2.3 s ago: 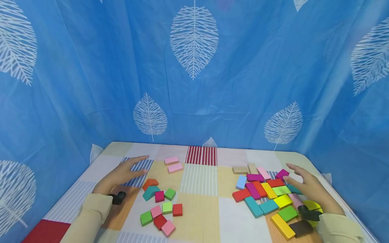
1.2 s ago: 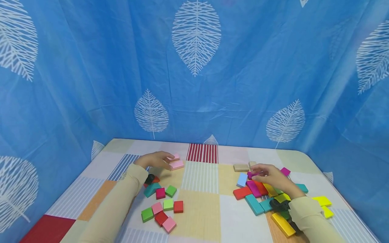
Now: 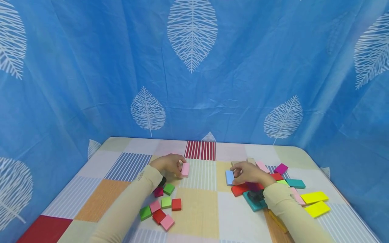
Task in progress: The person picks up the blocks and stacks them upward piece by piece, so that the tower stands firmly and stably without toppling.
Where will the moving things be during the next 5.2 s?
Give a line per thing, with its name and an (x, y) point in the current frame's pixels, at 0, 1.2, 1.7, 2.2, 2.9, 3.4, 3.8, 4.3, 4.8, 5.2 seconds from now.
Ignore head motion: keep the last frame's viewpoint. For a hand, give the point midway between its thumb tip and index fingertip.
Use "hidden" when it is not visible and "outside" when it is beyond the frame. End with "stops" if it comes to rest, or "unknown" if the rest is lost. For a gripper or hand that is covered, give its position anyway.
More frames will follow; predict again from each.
pink block: (185, 169) (195, 185) stops
light blue block: (230, 178) (206, 185) stops
pink block: (170, 155) (170, 155) (170, 155) (170, 155) (173, 156) (175, 163) (177, 163) (181, 163) (195, 167) (208, 175)
red block: (239, 190) (239, 190) (239, 190) (239, 190) (235, 185) (236, 185) (236, 185) (236, 185) (231, 180) (228, 179)
left hand: (185, 172) (194, 189) (195, 188) (188, 175) (171, 160) (174, 166) (175, 167) (180, 165) (195, 169) (207, 178)
right hand: (234, 179) (211, 188) (208, 189) (217, 185) (235, 188) (239, 185) (238, 189) (238, 188) (234, 183) (230, 182)

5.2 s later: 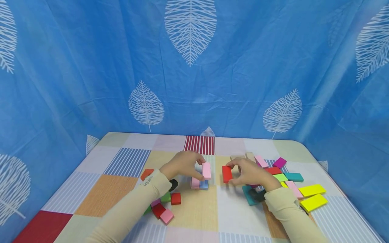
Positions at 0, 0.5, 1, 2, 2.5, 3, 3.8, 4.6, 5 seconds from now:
pink block: (207, 170) (212, 181) stops
red block: (227, 174) (225, 181) (222, 182) stops
left hand: (206, 173) (211, 184) (211, 185) (205, 161) (200, 175) (202, 183) (197, 180) (194, 182) (194, 182)
right hand: (229, 177) (227, 184) (224, 186) (225, 185) (217, 185) (215, 185) (229, 178) (250, 183) (245, 194)

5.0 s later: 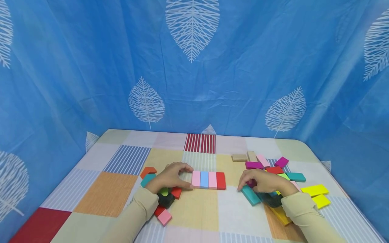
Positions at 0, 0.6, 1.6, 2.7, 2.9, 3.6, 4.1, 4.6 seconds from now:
teal block: (250, 195) (237, 190) (208, 169) (200, 168) stops
right hand: (246, 194) (244, 189) (217, 169) (208, 170) (208, 169) (237, 163) (251, 180) (249, 180)

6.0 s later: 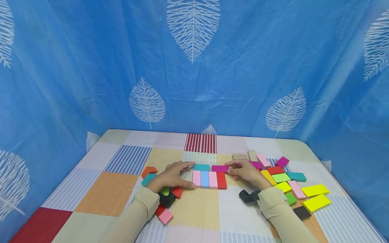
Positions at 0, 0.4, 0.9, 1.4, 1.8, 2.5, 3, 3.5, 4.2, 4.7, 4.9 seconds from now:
teal block: (263, 195) (263, 195) (263, 195) (263, 195) (263, 195) (263, 195) (263, 195) (253, 195) (225, 199) (205, 195) (202, 194)
right hand: (228, 169) (225, 170) (226, 171) (226, 171) (226, 171) (237, 170) (264, 188) (256, 197) (235, 202) (214, 200) (210, 198)

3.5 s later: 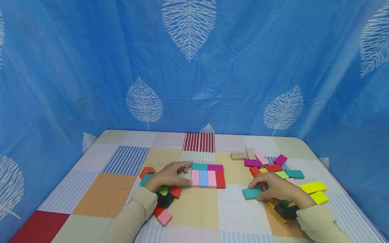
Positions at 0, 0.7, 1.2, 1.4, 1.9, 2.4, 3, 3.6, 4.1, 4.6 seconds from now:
teal block: (252, 193) (224, 198) (204, 195) (201, 193) stops
golden yellow block: (277, 211) (277, 211) (277, 211) (277, 211) (277, 211) (277, 211) (277, 211) (277, 211) (264, 207) (245, 199)
right hand: (254, 196) (233, 201) (212, 199) (209, 197) (208, 194) (215, 194) (250, 195) (275, 205) (271, 208) (255, 203)

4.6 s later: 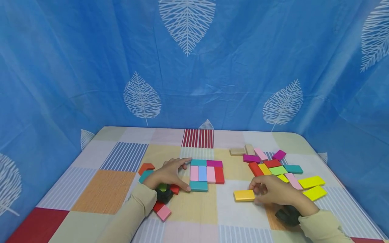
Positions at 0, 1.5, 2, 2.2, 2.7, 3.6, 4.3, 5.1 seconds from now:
golden yellow block: (244, 196) (217, 187) stops
red block: (256, 169) (256, 169) (256, 169) (256, 169) (255, 171) (229, 167) (202, 172) (200, 173)
right hand: (254, 199) (229, 188) (252, 165) (258, 167) (257, 174) (233, 171) (206, 174) (207, 170)

